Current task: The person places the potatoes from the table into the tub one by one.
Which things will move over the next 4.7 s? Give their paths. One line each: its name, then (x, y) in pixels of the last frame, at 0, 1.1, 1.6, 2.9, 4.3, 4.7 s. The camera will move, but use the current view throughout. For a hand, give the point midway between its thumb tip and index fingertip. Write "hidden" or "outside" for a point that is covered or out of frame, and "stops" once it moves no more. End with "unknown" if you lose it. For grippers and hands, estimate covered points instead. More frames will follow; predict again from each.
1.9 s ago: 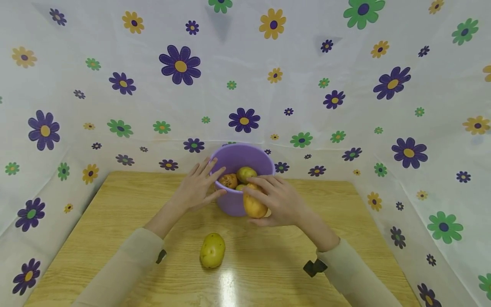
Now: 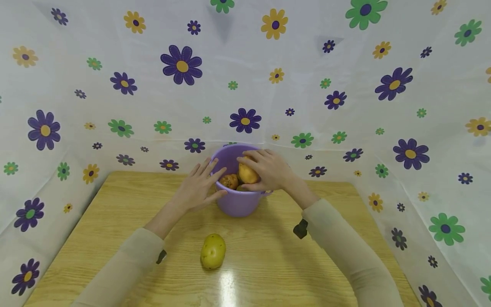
orange-brown potato: (248, 171) (243, 171) (232, 177) stops
right hand: (242, 173) (238, 173) (239, 170) (249, 176) (248, 209) (241, 223)

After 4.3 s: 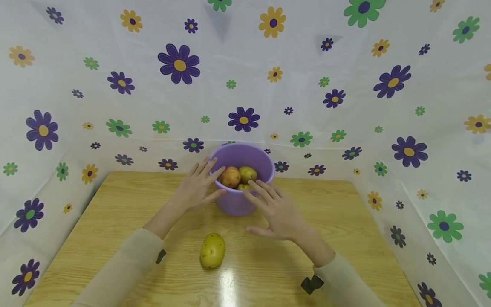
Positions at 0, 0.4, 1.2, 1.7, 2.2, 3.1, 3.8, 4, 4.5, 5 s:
right hand: (246, 208) (240, 223) (226, 247) (216, 256) (211, 257) (206, 254) (205, 254) (205, 254) (208, 254) (214, 256)

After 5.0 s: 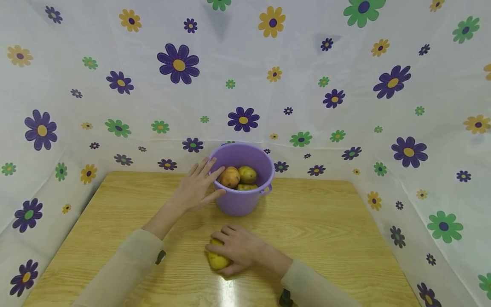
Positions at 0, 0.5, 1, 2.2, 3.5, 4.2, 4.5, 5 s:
yellow-green potato: (219, 253) (226, 256) (235, 254) (248, 239) (252, 214) (250, 195) (250, 188) (250, 179)
right hand: (214, 256) (222, 259) (230, 258) (244, 243) (246, 217) (243, 197) (242, 190) (243, 181)

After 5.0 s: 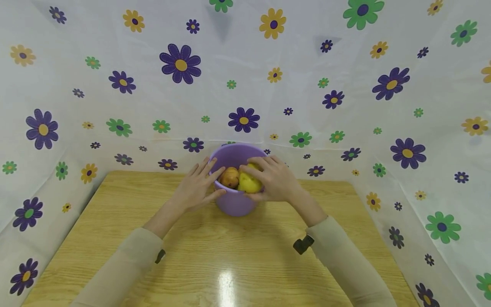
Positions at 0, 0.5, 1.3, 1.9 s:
yellow-green potato: (250, 179) (249, 173) (248, 172) (243, 187)

